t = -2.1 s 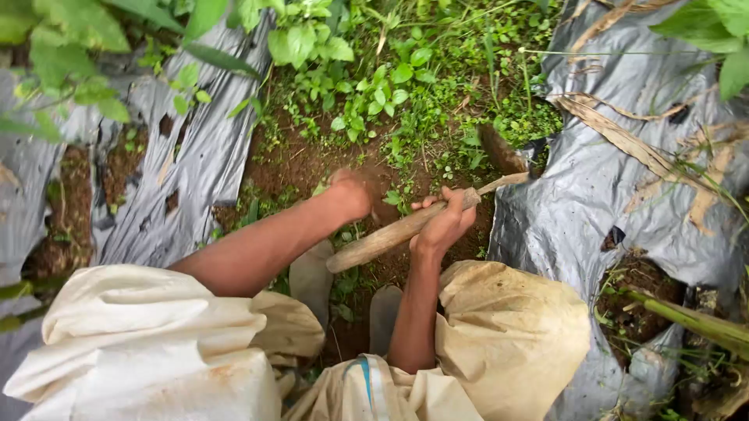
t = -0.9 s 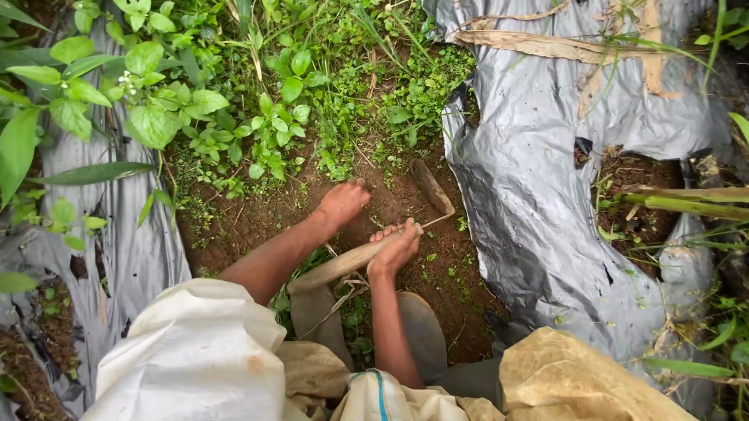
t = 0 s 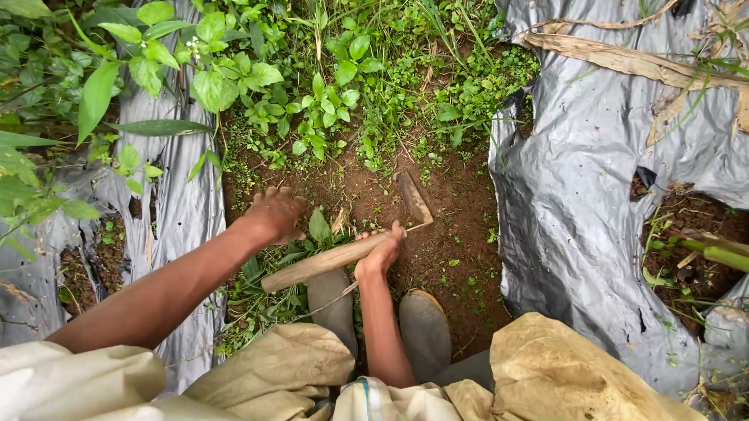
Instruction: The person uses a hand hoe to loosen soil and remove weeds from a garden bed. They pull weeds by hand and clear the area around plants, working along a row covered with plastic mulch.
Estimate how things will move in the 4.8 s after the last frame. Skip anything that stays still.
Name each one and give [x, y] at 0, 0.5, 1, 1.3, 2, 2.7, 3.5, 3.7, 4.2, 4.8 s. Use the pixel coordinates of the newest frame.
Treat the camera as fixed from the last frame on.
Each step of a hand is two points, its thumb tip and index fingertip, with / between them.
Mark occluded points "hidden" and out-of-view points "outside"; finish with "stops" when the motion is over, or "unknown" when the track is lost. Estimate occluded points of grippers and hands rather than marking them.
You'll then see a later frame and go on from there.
hand hoe with wooden handle: [365, 247] [395, 226] [380, 199] [396, 198] [360, 213] [369, 208] [330, 221] [347, 210] [328, 221] [339, 218]
left hand: [301, 236]/[300, 211] [376, 197]/[377, 197] [392, 138]/[398, 112] [386, 139]/[390, 134] [374, 161]/[359, 171] [359, 155]/[346, 165] [339, 158]/[333, 165] [319, 154]/[313, 161] [294, 169]/[290, 177] [319, 149]/[326, 142]
right hand: [397, 221]/[384, 231] [427, 207]/[428, 208] [409, 180]/[402, 186] [428, 175]/[420, 180] [383, 187]/[375, 190] [403, 183]/[394, 188] [345, 195]/[340, 201] [371, 181]/[365, 190] [352, 191]/[346, 200] [365, 190]/[358, 195]

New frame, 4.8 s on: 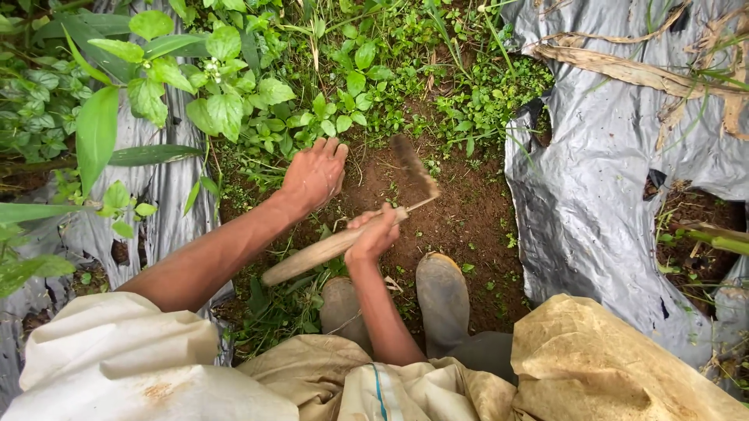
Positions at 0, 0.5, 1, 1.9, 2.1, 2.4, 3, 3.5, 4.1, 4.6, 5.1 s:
hand hoe with wooden handle: [360, 235] [375, 233] [348, 243] [361, 227] [367, 224] [397, 220] [378, 213] [397, 201] [408, 207] [437, 204] [441, 204]
left hand: [335, 163]/[339, 154] [363, 178]/[369, 173] [335, 180]/[331, 172] [350, 156]/[343, 160] [332, 156]/[327, 159] [321, 172]/[323, 171] [361, 150]/[384, 136] [361, 177]/[363, 165] [365, 181]/[369, 168] [411, 191]/[428, 173] [400, 167]/[406, 153]
right hand: [386, 203]/[378, 209] [402, 203]/[393, 211] [357, 212]/[352, 219] [349, 199]/[350, 208] [357, 198]/[356, 205] [404, 185]/[401, 190] [388, 178]/[383, 187] [409, 171]/[404, 173] [425, 181]/[422, 182] [454, 179]/[454, 181] [457, 181]/[453, 185]

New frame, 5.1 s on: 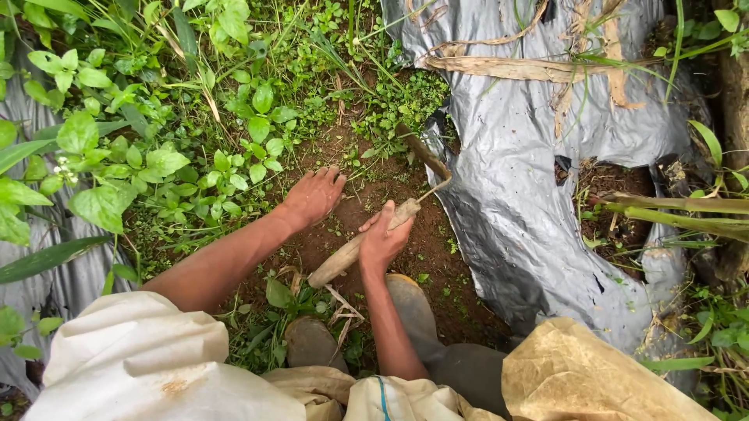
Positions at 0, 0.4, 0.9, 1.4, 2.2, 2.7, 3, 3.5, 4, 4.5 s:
hand hoe with wooden handle: [383, 229] [378, 230] [356, 235] [345, 242] [335, 242] [338, 247] [311, 268] [332, 260] [316, 273] [302, 278]
left hand: [337, 197]/[341, 181] [319, 194]/[321, 196] [304, 205]/[301, 213] [288, 220]/[290, 224] [270, 228]/[269, 240] [288, 225]/[293, 209] [283, 240]/[282, 219] [270, 232]/[275, 222] [286, 226]/[282, 193] [272, 214]/[266, 202]
right hand: [392, 204]/[390, 207] [392, 205]/[397, 206] [367, 204]/[368, 203] [354, 211]/[352, 212] [338, 210]/[337, 211] [338, 214]/[338, 216] [309, 240]/[308, 242] [332, 230]/[332, 231] [317, 245]/[317, 246] [289, 259]/[290, 261]

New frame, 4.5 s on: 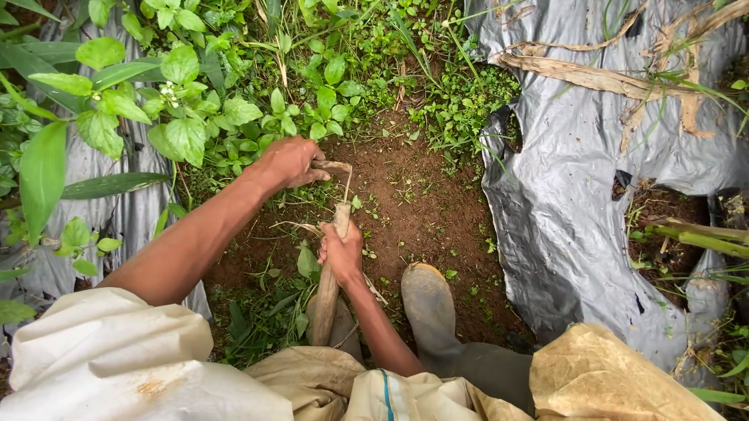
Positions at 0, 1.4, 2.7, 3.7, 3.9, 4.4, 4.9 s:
hand hoe with wooden handle: [335, 247] [314, 263] [358, 223] [304, 231] [326, 195] [316, 206] [329, 203]
left hand: [318, 179]/[313, 167] [280, 198]/[294, 182] [263, 265]/[264, 260] [274, 170]/[276, 188] [270, 165]/[268, 171] [273, 215]/[274, 229] [282, 208]/[279, 207]
right hand: [325, 226]/[325, 228] [317, 234]/[317, 237] [357, 194]/[358, 192] [300, 205]/[301, 210] [325, 160]/[328, 164] [307, 180]/[309, 181] [314, 184]/[317, 185]

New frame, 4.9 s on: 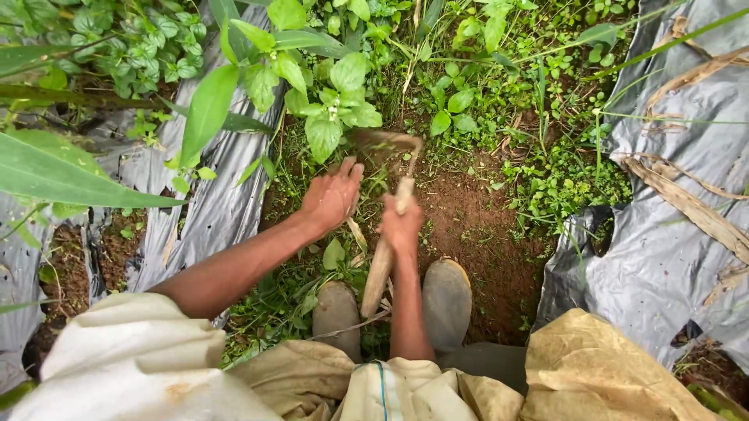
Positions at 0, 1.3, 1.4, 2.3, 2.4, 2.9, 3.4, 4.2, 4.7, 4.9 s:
hand hoe with wooden handle: [394, 220] [360, 213] [363, 220] [381, 207] [385, 199] [376, 219] [369, 248] [421, 173] [424, 178] [390, 210]
left hand: [351, 204]/[347, 200] [335, 189]/[383, 183] [339, 198]/[379, 157] [315, 211]/[316, 208] [309, 223]/[308, 219] [305, 252]/[305, 251] [295, 222]/[281, 197] [370, 170]/[362, 150] [352, 198]/[347, 181] [336, 214]/[339, 194]
right hand: [390, 197]/[391, 198] [372, 186]/[371, 188] [360, 196]/[358, 198] [372, 180]/[373, 184] [379, 165]/[382, 167] [361, 193]/[367, 197] [360, 223]/[361, 226] [430, 136]/[426, 142] [426, 148]/[423, 154] [389, 185]/[389, 191]

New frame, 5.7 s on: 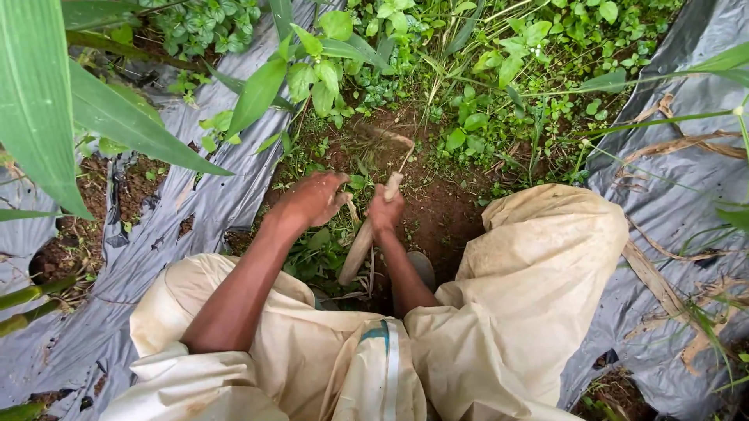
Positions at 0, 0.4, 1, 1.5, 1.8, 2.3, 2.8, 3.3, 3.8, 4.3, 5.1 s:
hand hoe with wooden handle: [379, 208] [386, 208] [357, 216] [360, 216] [402, 207] [407, 154] [387, 166] [385, 169] [383, 174] [387, 167] [385, 185]
left hand: [348, 197]/[345, 181] [339, 200]/[338, 183] [314, 187]/[325, 167] [297, 190]/[294, 178] [297, 211]/[292, 195] [346, 160]/[369, 134] [334, 151]/[318, 133] [331, 164]/[330, 176] [324, 148]/[329, 171] [322, 179]/[325, 193] [326, 182]/[325, 193]
right hand: [378, 186]/[378, 189] [387, 185]/[385, 190] [344, 219]/[349, 218] [348, 223]/[352, 221] [387, 184]/[390, 185] [425, 119]/[418, 125] [385, 138]/[382, 145] [379, 145]/[380, 153] [375, 151]/[375, 160] [381, 142]/[379, 149] [387, 155]/[382, 161]

